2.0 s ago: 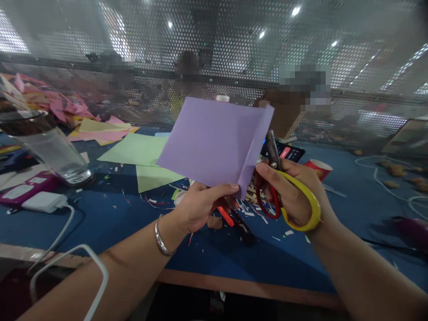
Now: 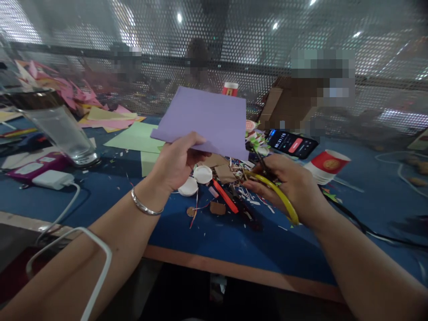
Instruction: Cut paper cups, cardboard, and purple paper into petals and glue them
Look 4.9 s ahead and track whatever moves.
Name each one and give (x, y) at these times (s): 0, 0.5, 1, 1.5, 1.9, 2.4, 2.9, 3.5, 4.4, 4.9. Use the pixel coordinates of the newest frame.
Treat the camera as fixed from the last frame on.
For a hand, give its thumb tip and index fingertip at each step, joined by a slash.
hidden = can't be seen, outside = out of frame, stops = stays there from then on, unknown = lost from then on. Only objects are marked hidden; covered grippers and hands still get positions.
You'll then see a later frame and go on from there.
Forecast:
purple paper sheet: (206, 119) (209, 130) (210, 132) (212, 132) (216, 132) (217, 127) (216, 123) (223, 128) (219, 135) (215, 133)
scissors with red and yellow handles: (266, 181) (257, 187) (253, 191) (255, 193) (253, 193) (253, 193) (252, 193) stops
left hand: (208, 138)/(202, 140) (208, 146)/(205, 142) (207, 148)/(206, 146) (208, 149)/(206, 148) (210, 144)/(211, 151) (211, 143)/(209, 158) (210, 142)/(207, 157) (217, 148)/(216, 164) (216, 149)/(214, 163) (206, 144)/(204, 151)
right hand: (243, 182)/(256, 178) (240, 192)/(254, 183) (238, 196)/(252, 188) (237, 195)/(255, 192) (236, 196)/(251, 188) (236, 192)/(248, 183) (234, 194)/(245, 180) (235, 193)/(248, 188) (239, 188)/(252, 193) (232, 192)/(250, 188)

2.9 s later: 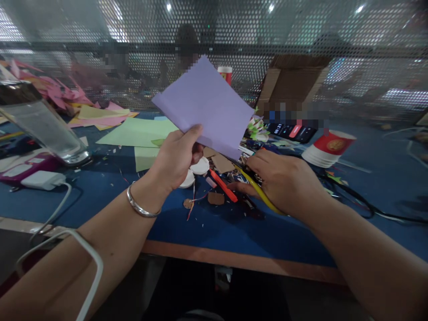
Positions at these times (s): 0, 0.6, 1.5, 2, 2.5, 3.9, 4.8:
purple paper sheet: (205, 105) (213, 110) (211, 118) (206, 118) (205, 116) (203, 118) (209, 131)
scissors with red and yellow handles: (250, 180) (250, 182) (249, 183) (247, 182) (242, 180) (243, 182) (242, 186)
left hand: (201, 128)/(199, 144) (210, 135)/(209, 151) (208, 135)/(206, 150) (198, 131)/(196, 138) (194, 130)/(193, 127) (194, 132)/(193, 124) (199, 139)/(202, 135)
right hand: (231, 181)/(243, 167) (233, 181)/(246, 175) (236, 175)/(251, 181) (228, 180)/(248, 175) (227, 187)/(241, 173) (226, 186)/(242, 168) (219, 205)/(236, 172)

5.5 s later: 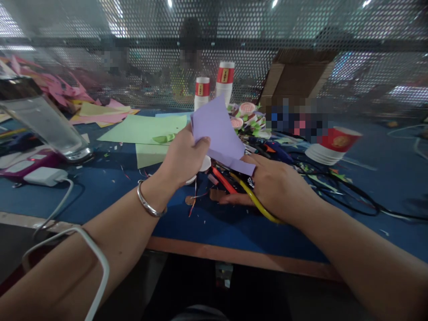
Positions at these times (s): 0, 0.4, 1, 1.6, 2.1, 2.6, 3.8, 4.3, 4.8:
purple paper sheet: (217, 129) (217, 129) (221, 131) (224, 130) (218, 142) (220, 149) (216, 169) (213, 174) (213, 173)
scissors with red and yellow handles: (245, 185) (245, 186) (245, 188) (246, 188) (246, 187) (254, 182) hidden (273, 192) (277, 193)
left hand: (207, 139)/(210, 138) (208, 140)/(211, 137) (212, 138)/(214, 134) (214, 138)/(216, 136) (202, 124)/(196, 111) (207, 136)/(207, 112) (202, 158)/(196, 155) (196, 173)/(195, 164) (199, 172)/(197, 163)
right hand: (219, 199)/(234, 167) (222, 191)/(236, 172) (223, 191)/(240, 177) (226, 187)/(239, 177) (226, 186)/(236, 169) (230, 183)/(243, 180) unknown

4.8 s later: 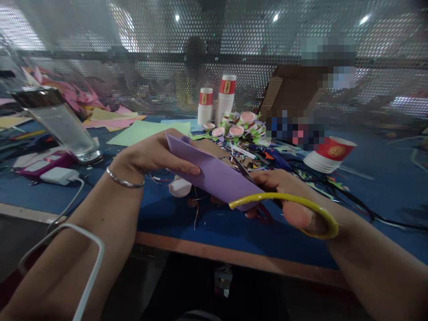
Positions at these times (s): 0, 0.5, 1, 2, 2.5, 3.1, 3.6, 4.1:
purple paper sheet: (214, 177) (216, 188) (222, 191) (220, 183) (223, 183) (227, 191) (229, 192) (235, 190)
scissors with red and yellow handles: (269, 194) (258, 197) (257, 197) (258, 193) (260, 192) (255, 195) (254, 194) (254, 187)
narrow purple paper strip: hidden (240, 170) (237, 169) (245, 166) (237, 168) (225, 164) (225, 163) (228, 156)
left hand: (201, 175)/(199, 167) (201, 190)/(208, 182) (210, 196)/(207, 192) (203, 168)/(205, 156) (209, 171)/(208, 161) (216, 181)/(219, 173) (216, 181)/(217, 174) (221, 171)/(223, 141)
right hand: (299, 225)/(244, 208) (301, 229)/(253, 220) (274, 213)/(260, 214) (234, 199)/(248, 210) (241, 198)/(248, 210) (239, 199)/(236, 208) (229, 196)/(248, 209) (228, 185)/(228, 198)

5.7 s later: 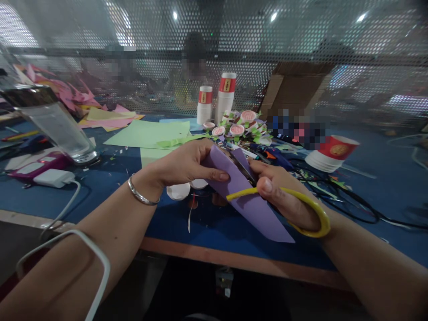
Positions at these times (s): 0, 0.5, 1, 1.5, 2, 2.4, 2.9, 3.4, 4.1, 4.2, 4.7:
purple paper sheet: (247, 200) (251, 203) (251, 205) (249, 208) (252, 210) (252, 211) (253, 212) (254, 210) (231, 178) stops
scissors with red and yellow handles: (263, 187) (263, 187) (261, 190) (258, 191) (259, 191) (260, 191) (260, 192) (260, 190) (256, 191) stops
narrow purple paper strip: (241, 158) (242, 160) (242, 162) (243, 166) (246, 167) (246, 168) (247, 169) (247, 168) (247, 172) stops
left hand: (239, 181)/(233, 177) (235, 184)/(233, 182) (235, 188)/(232, 188) (237, 191)/(232, 190) (237, 191)/(229, 193) (238, 192)/(233, 193) (237, 194)/(234, 193) (238, 193)/(235, 190) (233, 185)/(237, 182) (232, 186)/(235, 185) (232, 187)/(236, 187)
right hand: (254, 180)/(227, 179) (245, 178)/(223, 177) (235, 185)/(222, 179) (240, 188)/(224, 173) (234, 186)/(229, 174) (231, 189)/(228, 175) (229, 194)/(229, 183) (230, 191)/(231, 185) (223, 199)/(225, 159) (222, 201)/(226, 161) (223, 197)/(227, 165)

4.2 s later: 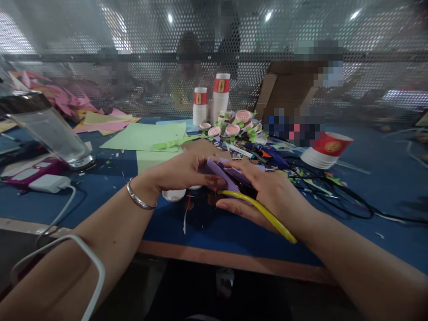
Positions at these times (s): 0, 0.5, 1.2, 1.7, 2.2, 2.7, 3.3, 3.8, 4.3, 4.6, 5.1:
purple paper sheet: (224, 178) (225, 178) (224, 173) (229, 177) (233, 187) (234, 188) (229, 180) (247, 171) (191, 123) (165, 148) (165, 148)
scissors with red and yellow handles: (247, 191) (248, 191) (249, 189) (251, 188) (251, 189) (251, 192) (251, 191) (253, 185) (256, 180) (257, 177) (251, 182)
narrow purple paper strip: (239, 173) (241, 173) (239, 170) (242, 167) (243, 167) (242, 171) (242, 171) (244, 164) (246, 158) (247, 154) (234, 154)
left hand: (225, 186)/(229, 185) (225, 188)/(229, 187) (230, 182)/(229, 171) (226, 179)/(230, 169) (225, 181)/(227, 170) (231, 191)/(231, 182) (229, 192)/(233, 184) (222, 160)/(214, 152) (183, 154)/(189, 146) (237, 154)/(233, 151) (235, 156)/(224, 154)
right hand: (215, 201)/(219, 162) (216, 198)/(221, 165) (217, 193)/(221, 154) (225, 206)/(223, 154) (234, 215)/(223, 149) (227, 214)/(220, 152) (219, 204)/(221, 155) unknown

